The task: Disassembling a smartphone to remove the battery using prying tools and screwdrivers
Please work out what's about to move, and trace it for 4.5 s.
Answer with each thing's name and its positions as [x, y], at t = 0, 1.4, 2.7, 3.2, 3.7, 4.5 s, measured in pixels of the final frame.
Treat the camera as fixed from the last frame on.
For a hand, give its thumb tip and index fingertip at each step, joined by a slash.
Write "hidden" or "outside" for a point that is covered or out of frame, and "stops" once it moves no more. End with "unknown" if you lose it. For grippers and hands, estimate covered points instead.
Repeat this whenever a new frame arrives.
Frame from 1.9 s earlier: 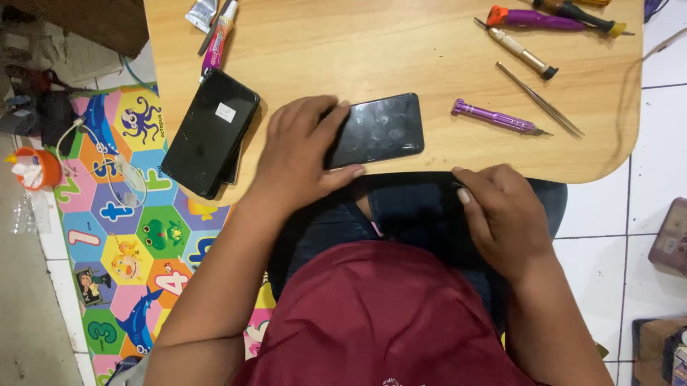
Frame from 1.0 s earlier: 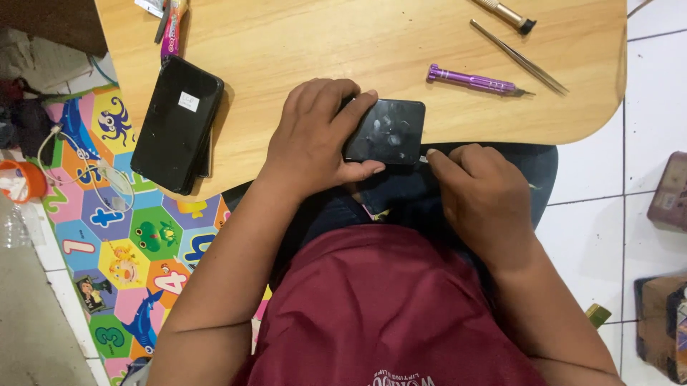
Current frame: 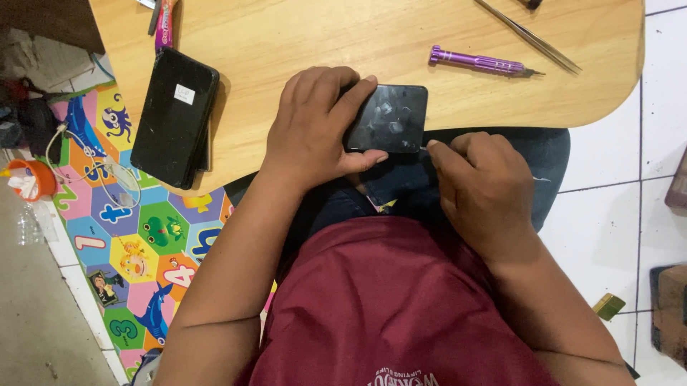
black smartphone: [369, 118] [369, 120] [368, 120] [372, 124] [363, 105] [364, 112]
yellow-handled pry tool: [478, 164] [474, 142] [478, 164] [470, 158] [461, 152] [469, 125]
left hand: [382, 153]/[372, 80] [378, 154]/[373, 82] [375, 157]/[369, 82] [372, 163]/[376, 88] [363, 152]/[377, 77] [363, 152]/[371, 82]
right hand: [439, 151]/[435, 147] [450, 149]/[427, 143] [429, 150]/[425, 153] [447, 157]/[429, 158] [416, 156]/[408, 156] [432, 157]/[421, 152]

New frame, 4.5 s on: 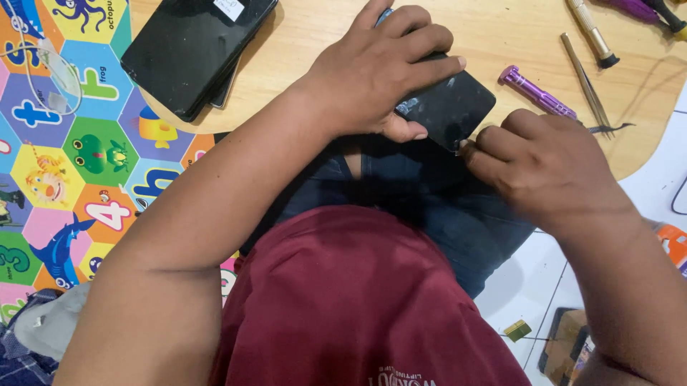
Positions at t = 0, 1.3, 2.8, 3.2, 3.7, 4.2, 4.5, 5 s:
black smartphone: [432, 88] [446, 83] [437, 87] [434, 88] [431, 90] [429, 101] [430, 93] [429, 42]
yellow-handled pry tool: [537, 137] [600, 185] [540, 156] [529, 161] [508, 165] [561, 154] [564, 152] [562, 146]
left hand: [407, 130]/[459, 57] [423, 132]/[439, 38] [409, 138]/[432, 48] [405, 142]/[435, 49] [406, 140]/[432, 49] [403, 149]/[434, 60] [395, 130]/[435, 54] [430, 48]/outside
right hand: [484, 157]/[474, 149] [581, 173]/[564, 154] [510, 126]/[514, 115] [504, 126]/[509, 117] [496, 122]/[497, 119] [526, 127]/[530, 118] [526, 126]/[534, 111] [516, 123]/[512, 112]

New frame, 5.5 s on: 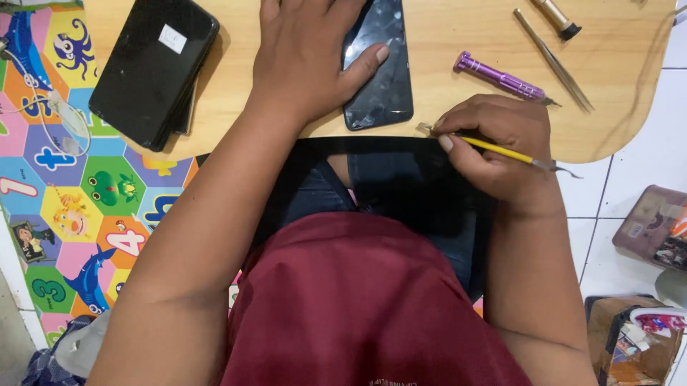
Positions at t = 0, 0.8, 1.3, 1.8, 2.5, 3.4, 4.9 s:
black smartphone: [376, 59] [380, 59] [376, 59] [376, 60] [376, 59] [376, 63] [391, 52]
yellow-handled pry tool: [499, 151] [440, 168] [436, 164] [436, 162] [443, 158] [435, 155] [485, 190]
purple metal screwdriver: [505, 80] [505, 80] [505, 80] [505, 80] [505, 80] [505, 80] [503, 61]
left hand: [380, 46]/outside [386, 48]/outside [387, 55]/outside [389, 51]/outside [390, 50]/outside [389, 46]/outside [381, 65]/outside
right hand: [446, 142]/[441, 134] [402, 148]/[395, 143] [406, 156]/[390, 146] [398, 154]/[388, 145] [406, 152]/[396, 146] [394, 149]/[376, 142] [455, 156]/[450, 127]

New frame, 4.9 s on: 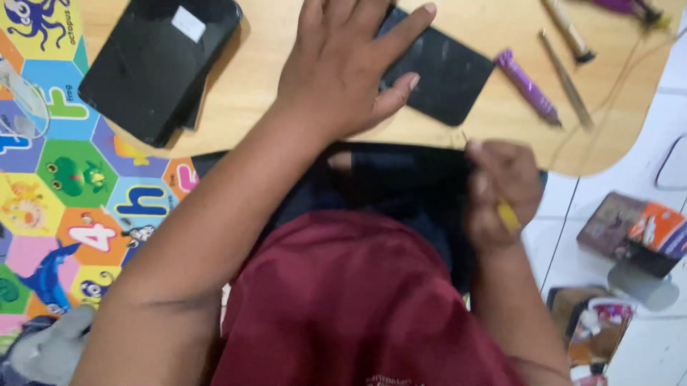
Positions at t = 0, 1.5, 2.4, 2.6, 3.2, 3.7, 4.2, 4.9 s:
black smartphone: [427, 66] [426, 84] [419, 87] [420, 85] [418, 88] [414, 86] [419, 86] [420, 87]
yellow-handled pry tool: [502, 209] [506, 194] [503, 201] [496, 199] [486, 207] [567, 207] [566, 177] [525, 191]
purple metal screwdriver: [528, 88] [520, 105] stops
left hand: [412, 77]/[425, 7] [399, 124]/[429, 44] [395, 119]/[418, 48] [396, 118]/[418, 48] [397, 123]/[414, 54] [393, 119]/[414, 50] stops
right hand: [476, 174]/[472, 146] [471, 175]/[472, 165] [475, 179]/[472, 164] [474, 177]/[471, 161] [468, 232]/[512, 147] [598, 222]/[544, 195] [530, 158]/[546, 158] [495, 159]/[505, 159]

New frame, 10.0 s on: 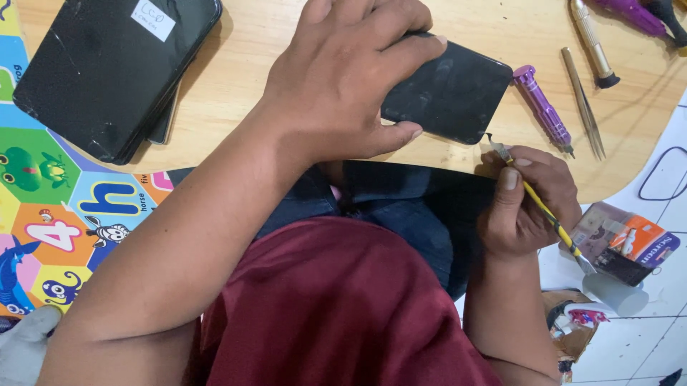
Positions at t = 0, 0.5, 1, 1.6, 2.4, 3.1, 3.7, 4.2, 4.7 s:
yellow-handled pry tool: [541, 206] [541, 201] [560, 169] [557, 201] [553, 202] [553, 203] [540, 211] stops
right hand: [516, 166]/[520, 168] [515, 163]/[518, 163] [530, 132]/[543, 126] [521, 166]/[535, 169] [518, 166]/[531, 171] [521, 164]/[525, 166] [507, 174]/[511, 178] [508, 170]/[509, 175] [511, 169]/[512, 175]

